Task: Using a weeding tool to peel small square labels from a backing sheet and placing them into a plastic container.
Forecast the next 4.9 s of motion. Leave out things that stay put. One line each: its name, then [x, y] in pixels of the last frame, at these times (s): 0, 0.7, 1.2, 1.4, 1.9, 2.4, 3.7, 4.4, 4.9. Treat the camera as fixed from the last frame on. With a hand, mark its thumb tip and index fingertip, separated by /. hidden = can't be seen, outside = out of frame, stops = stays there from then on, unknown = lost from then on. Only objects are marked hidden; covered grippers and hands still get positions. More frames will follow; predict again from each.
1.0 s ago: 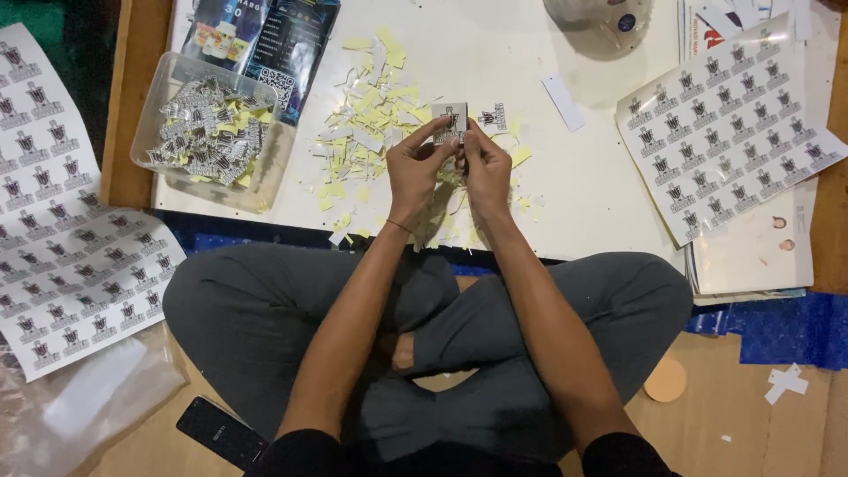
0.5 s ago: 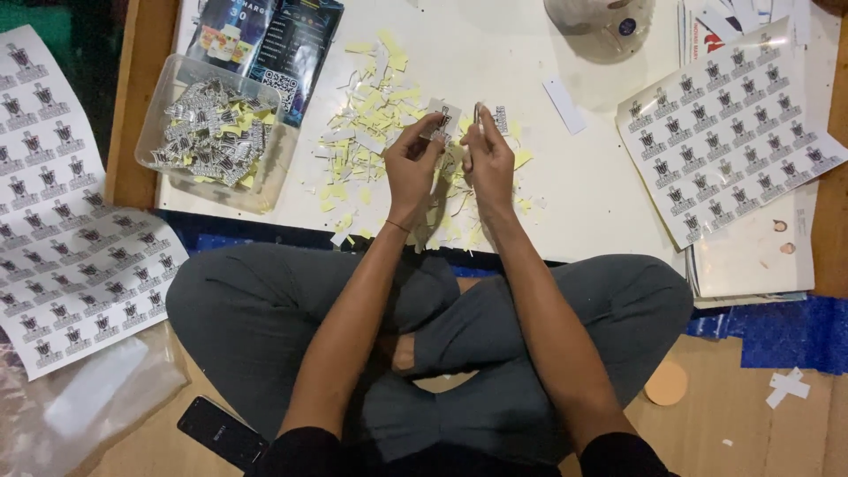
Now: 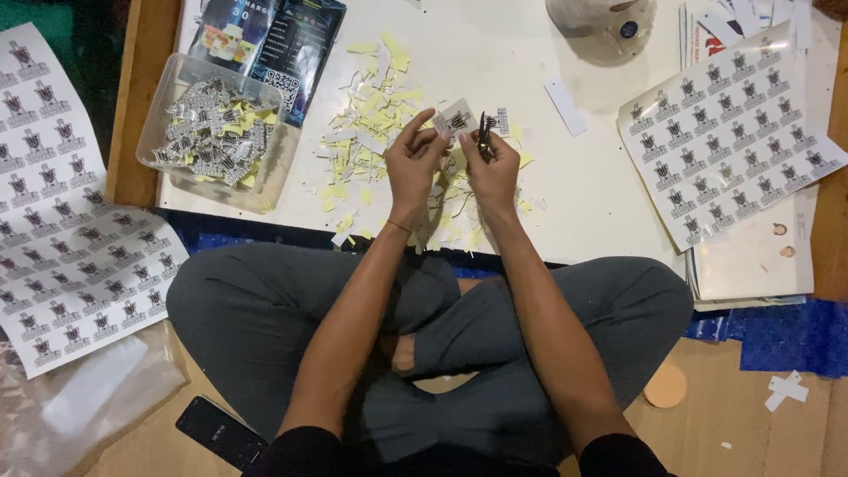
small square printed label: [454, 119] [441, 108] [446, 111] [447, 112] [448, 113] [454, 118] [445, 113] [453, 121] [454, 122]
small dark metal weeding tool: [485, 136] [453, 139] [449, 144] [449, 144] [450, 145] [458, 148] [459, 143] hidden hidden
left hand: [445, 137]/[429, 110] [439, 128]/[439, 130] [443, 133]/[446, 138] [444, 131]/[446, 135] [443, 130]/[444, 135] [448, 135]/[450, 141] [437, 131]/[441, 147] [447, 137]/[451, 156] [450, 141]/[452, 156]
right hand: [463, 136]/[463, 139] [463, 136]/[446, 134] [457, 139]/[446, 167] [456, 141]/[447, 168] [456, 138]/[450, 172] [459, 138]/[451, 169] [466, 137]/[450, 155] stops

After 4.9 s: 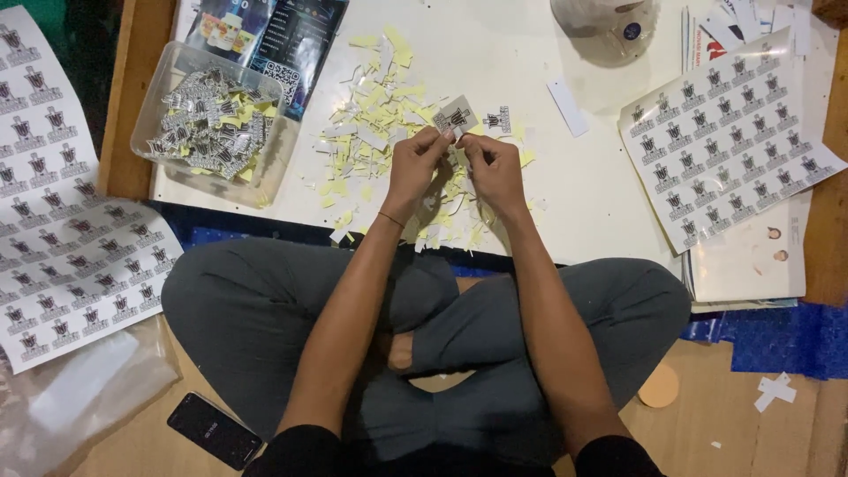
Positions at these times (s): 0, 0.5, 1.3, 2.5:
left hand: [450, 136]/[452, 152] [449, 136]/[444, 120] [453, 135]/[447, 134] [453, 142]/[444, 117]
right hand: [466, 136]/[455, 152] [463, 136]/[465, 139] [474, 142]/[466, 169] [470, 145]/[469, 168]

